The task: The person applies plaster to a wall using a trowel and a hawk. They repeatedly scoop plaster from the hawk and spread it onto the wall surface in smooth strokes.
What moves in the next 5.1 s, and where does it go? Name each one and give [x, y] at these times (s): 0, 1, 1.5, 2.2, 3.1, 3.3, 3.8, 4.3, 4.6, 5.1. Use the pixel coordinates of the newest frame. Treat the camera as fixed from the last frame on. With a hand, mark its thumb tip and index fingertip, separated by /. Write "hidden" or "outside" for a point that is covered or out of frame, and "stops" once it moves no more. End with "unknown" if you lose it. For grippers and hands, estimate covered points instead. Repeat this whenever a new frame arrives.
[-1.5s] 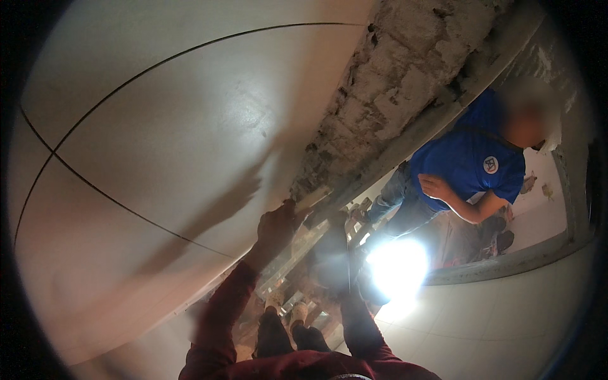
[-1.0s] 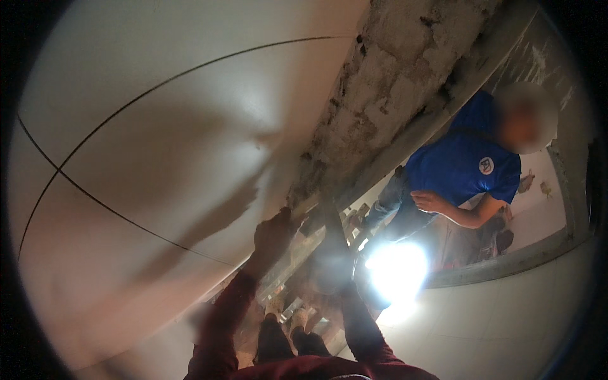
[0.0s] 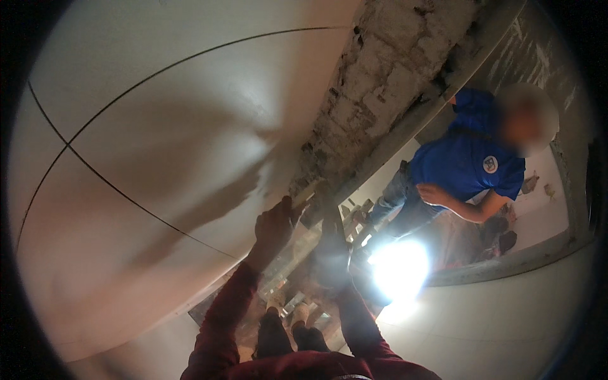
flat metal chisel: [299, 200] [296, 211] [297, 215] [290, 220] [291, 223] [290, 218] [294, 221] [304, 217] [299, 210] [301, 210]
claw hammer: [332, 225] [316, 240] [321, 251] [319, 284] [309, 274] [318, 256] [320, 256] [320, 265] [319, 234] [349, 229]
left hand: [304, 207]/[287, 208] [299, 219]/[285, 209] [298, 225]/[285, 218] [286, 234]/[284, 231] [296, 226]/[286, 224] [293, 225]/[282, 224] [292, 229]/[282, 227] [306, 225]/[292, 225] [298, 221]/[293, 216] [294, 225]/[297, 215]
right hand: [317, 248]/[320, 236] [310, 258]/[317, 245] [311, 261]/[317, 251] [316, 300]/[316, 291] [304, 272]/[311, 262] [303, 265]/[312, 255] [304, 267]/[311, 257] [304, 276]/[316, 264] [306, 258]/[316, 246] [326, 251]/[332, 242]

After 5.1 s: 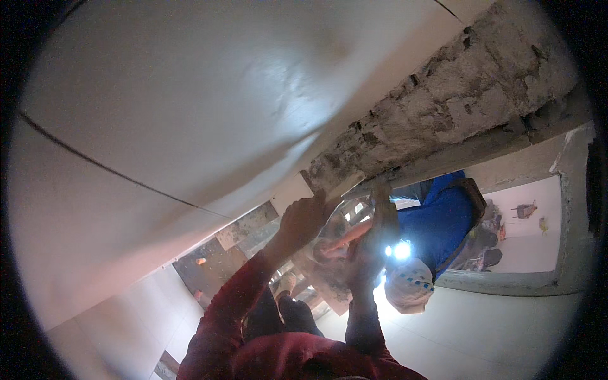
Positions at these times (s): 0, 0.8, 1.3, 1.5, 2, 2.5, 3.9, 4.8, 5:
flat metal chisel: [336, 192] [328, 202] [325, 199] [328, 199] [317, 203] [328, 218] [331, 222] [313, 224] [307, 235]
claw hammer: [382, 223] [367, 245] [354, 234] [360, 248] [339, 228] [350, 240] [350, 246] [348, 267] [331, 284]
left hand: [326, 207]/[330, 196] [324, 211]/[310, 206] [324, 210]/[310, 200] [325, 210]/[311, 201] [318, 214]/[302, 210] [328, 228]/[312, 224] [333, 233]/[319, 226] [310, 241]/[310, 233] [304, 248]/[302, 241]
right hand: [353, 242]/[361, 232] [338, 260]/[339, 253] [332, 251]/[336, 241] [332, 254]/[337, 243] [319, 247]/[322, 241] [329, 252]/[333, 245] [336, 266]/[349, 255] [332, 285]/[335, 279] [323, 298]/[325, 291]

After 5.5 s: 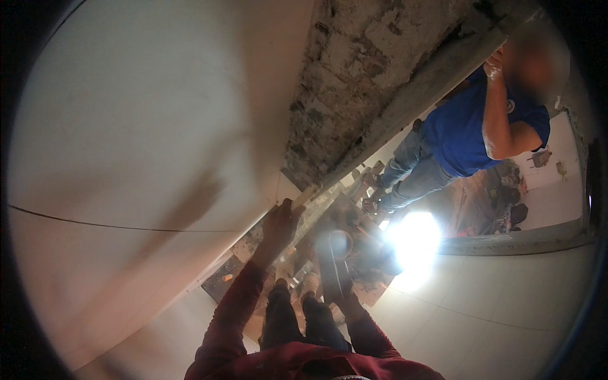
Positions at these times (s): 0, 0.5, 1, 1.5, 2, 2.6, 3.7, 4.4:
flat metal chisel: [301, 199] [299, 196] [292, 186] [294, 183] [294, 169] [286, 161] [296, 151] [299, 158]
claw hammer: [329, 264] [321, 244] [309, 220] [319, 228] [335, 256] [319, 229] [329, 231] [361, 206]
left hand: [304, 208]/[292, 210] [298, 204]/[287, 202] [291, 196]/[288, 196] [291, 200]/[288, 195] [286, 179]/[282, 191] [279, 181]/[285, 163] [281, 170]/[288, 158] [291, 171]/[299, 155]
right hand: [320, 274]/[328, 261] [314, 247]/[320, 235] [310, 232]/[317, 221] [316, 243]/[322, 233] [327, 257]/[330, 252] [317, 245]/[322, 236] [324, 252]/[330, 240] [348, 207]/[354, 195]

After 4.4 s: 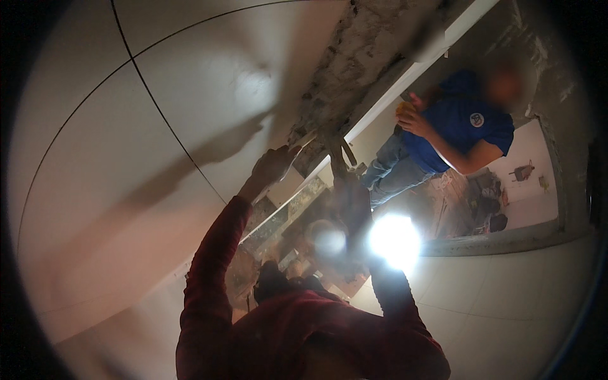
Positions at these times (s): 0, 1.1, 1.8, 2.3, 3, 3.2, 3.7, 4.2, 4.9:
flat metal chisel: [296, 149] [301, 149] [301, 150] [301, 147] [301, 148] [294, 157] [292, 153] [291, 152] [296, 164]
claw hammer: [344, 185] [342, 175] [340, 177] [341, 179] [346, 195] [343, 214] [333, 234] [320, 238] [322, 215]
left hand: [289, 158]/[296, 147] [299, 152]/[286, 158] [298, 154]/[285, 157] [299, 151]/[289, 148] [291, 163]/[291, 153] [285, 170]/[289, 159] [286, 163]/[288, 172] [285, 165]/[286, 162] [291, 174]/[288, 173]
right hand: [334, 185]/[339, 177] [334, 163]/[335, 171] [332, 165]/[334, 174] [333, 168]/[336, 171] [340, 193]/[339, 195] [336, 221]/[339, 214] [329, 255]/[333, 232] [319, 249]/[321, 243] [317, 236]/[324, 225]

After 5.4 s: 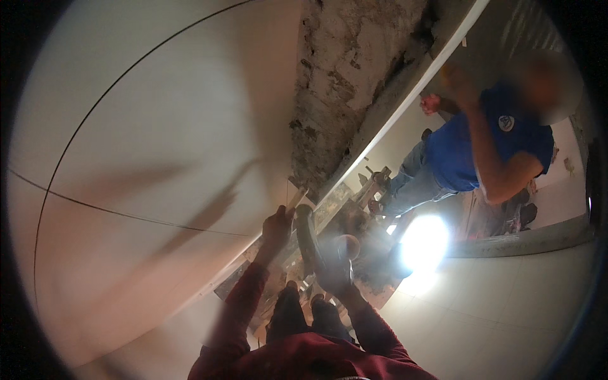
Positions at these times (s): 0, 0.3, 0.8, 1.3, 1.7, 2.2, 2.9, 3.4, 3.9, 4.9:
flat metal chisel: [295, 201] [301, 194] [295, 196] [301, 194] [294, 195] [300, 191] [289, 198] [290, 199] [312, 203] [307, 180]
claw hammer: [310, 244] [316, 251] [318, 231] [329, 232] [319, 225] [328, 225] [327, 245] [328, 249] [339, 259] [347, 215]
left hand: [291, 216]/[290, 212] [301, 202]/[291, 205] [298, 201]/[284, 206] [303, 200]/[289, 205] [297, 202]/[284, 207] [302, 196]/[288, 200] [290, 218]/[288, 214] [288, 212]/[290, 220] [306, 212]/[304, 211] [305, 187]/[297, 182]
right hand: [313, 262]/[320, 244] [314, 270]/[325, 252] [315, 248]/[322, 234] [320, 245]/[326, 233] [311, 236]/[317, 226] [318, 236]/[324, 225] [324, 260]/[325, 249] [323, 267]/[322, 257] [332, 280]/[330, 270] [338, 202]/[350, 194]

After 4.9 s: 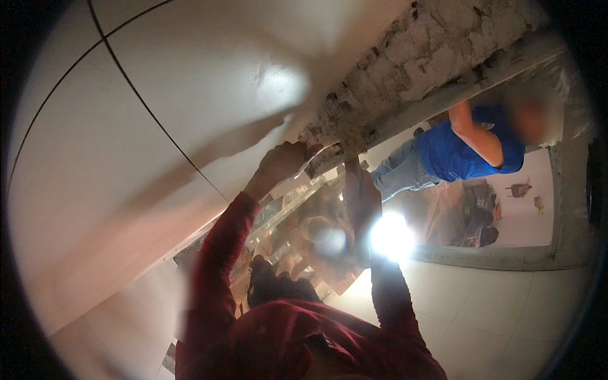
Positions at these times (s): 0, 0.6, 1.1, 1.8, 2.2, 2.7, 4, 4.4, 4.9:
flat metal chisel: [317, 149] [319, 149] [317, 152] [307, 154] [297, 166] [301, 180] hidden [293, 197] [296, 174]
claw hammer: [354, 186] [358, 189] [361, 192] [358, 209] [353, 216] [346, 228] [310, 192] [319, 248] [318, 222]
left hand: [315, 155]/[305, 150] [317, 148]/[301, 154] [315, 158]/[304, 160] [302, 156]/[307, 180] [291, 169]/[295, 193] [298, 190]/[294, 190] [296, 179]/[291, 178] [290, 207]/[282, 207] [296, 180]/[285, 183]
right hand: [351, 172]/[358, 168] [351, 173]/[353, 170] [356, 187]/[355, 188] [353, 213]/[353, 207] [347, 223]/[345, 217] [334, 242]/[337, 228] [316, 212]/[326, 198] [308, 265]/[312, 255] [305, 235]/[313, 224]

